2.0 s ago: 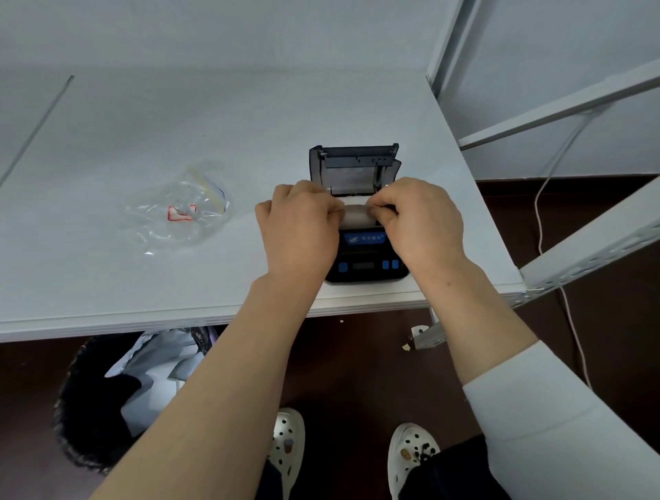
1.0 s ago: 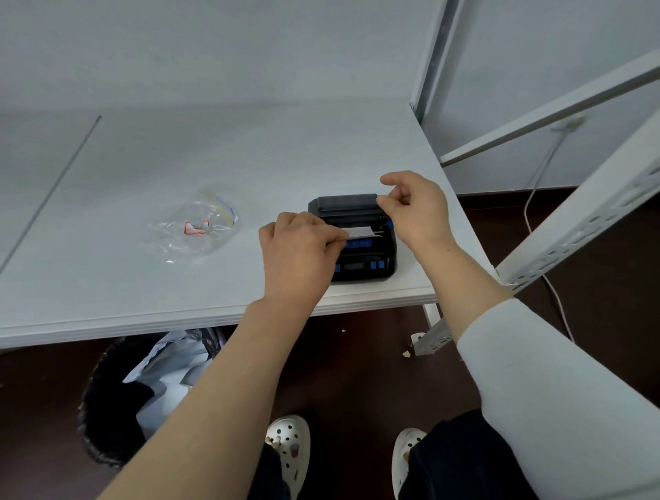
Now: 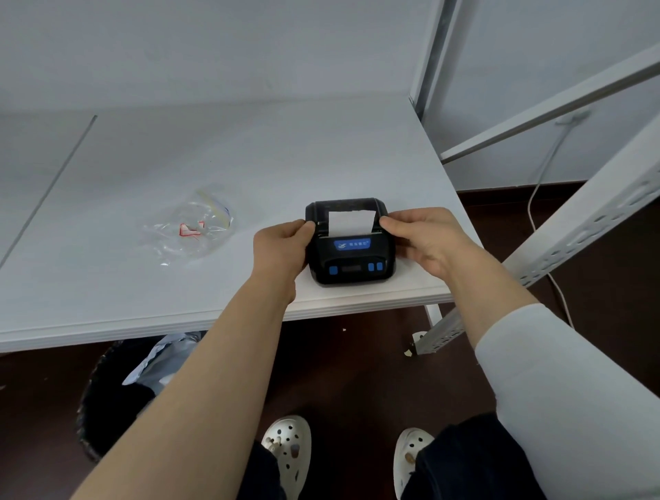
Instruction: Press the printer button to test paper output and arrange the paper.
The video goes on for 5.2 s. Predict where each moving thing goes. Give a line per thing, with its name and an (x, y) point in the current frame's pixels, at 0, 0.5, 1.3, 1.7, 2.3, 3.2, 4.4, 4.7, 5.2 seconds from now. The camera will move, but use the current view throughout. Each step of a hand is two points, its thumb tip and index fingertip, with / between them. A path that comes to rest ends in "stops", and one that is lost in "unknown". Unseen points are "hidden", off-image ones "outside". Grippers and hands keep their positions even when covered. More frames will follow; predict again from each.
black portable printer: (350, 242) (350, 241) (355, 226) stops
left hand: (313, 228)/(319, 227) (308, 254)/(304, 245) (340, 252)/(339, 228) (343, 252)/(337, 229) stops
right hand: (378, 225)/(380, 221) (394, 223)/(377, 238) (401, 211)/(379, 218) (400, 214)/(375, 221) stops

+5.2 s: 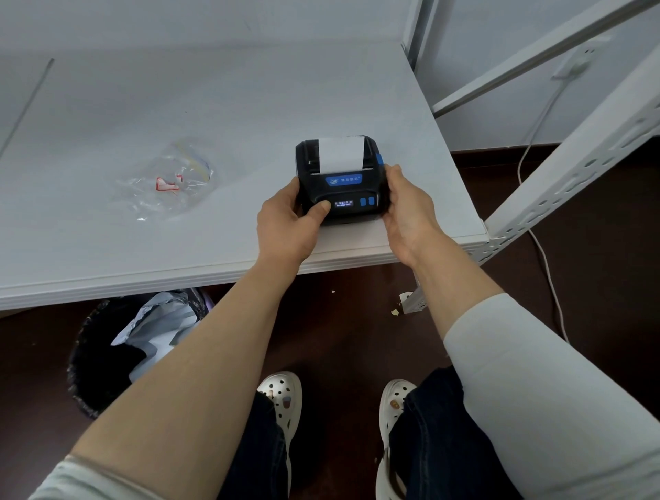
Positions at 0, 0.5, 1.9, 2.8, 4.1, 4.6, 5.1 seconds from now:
left hand: (326, 208)/(321, 185) (337, 223)/(326, 189) (338, 218)/(318, 186) stops
right hand: (385, 167)/(362, 175) (389, 165)/(366, 173) (381, 177)/(364, 180) (377, 199)/(362, 174) (383, 223)/(363, 178) (383, 226)/(361, 173) (384, 229)/(367, 175)

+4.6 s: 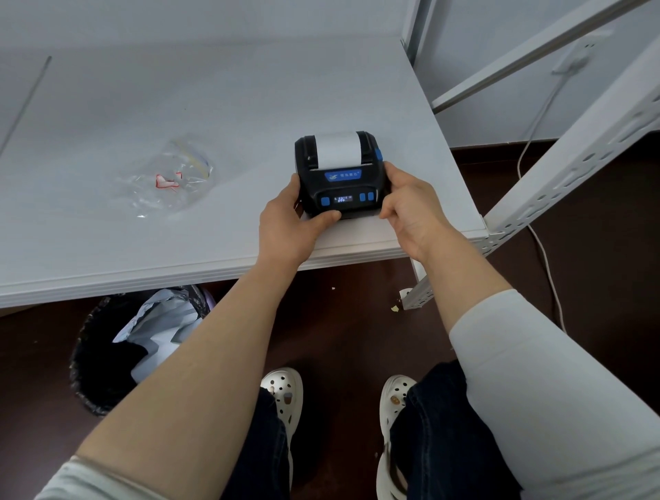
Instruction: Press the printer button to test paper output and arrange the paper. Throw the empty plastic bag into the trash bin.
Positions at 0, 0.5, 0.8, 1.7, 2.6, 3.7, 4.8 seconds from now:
white paper roll: (338, 150) (338, 150) (338, 150) (338, 150) (338, 150) (336, 129) (337, 142)
left hand: (339, 213)/(318, 179) (338, 213)/(317, 178) (338, 213)/(317, 178) (338, 213)/(317, 178) (339, 213)/(317, 179) (293, 110)/(276, 99) unknown
right hand: (382, 222)/(360, 169) (384, 224)/(366, 171) (383, 226)/(368, 170) (383, 226)/(368, 170) (385, 226)/(371, 169) (360, 83)/(345, 92) unknown

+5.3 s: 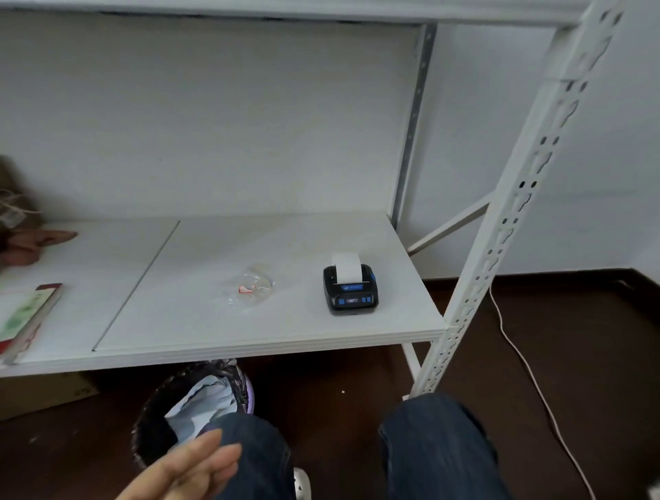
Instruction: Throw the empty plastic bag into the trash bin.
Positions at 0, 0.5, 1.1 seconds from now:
clear plastic bag: (247, 288) (247, 288) (232, 296)

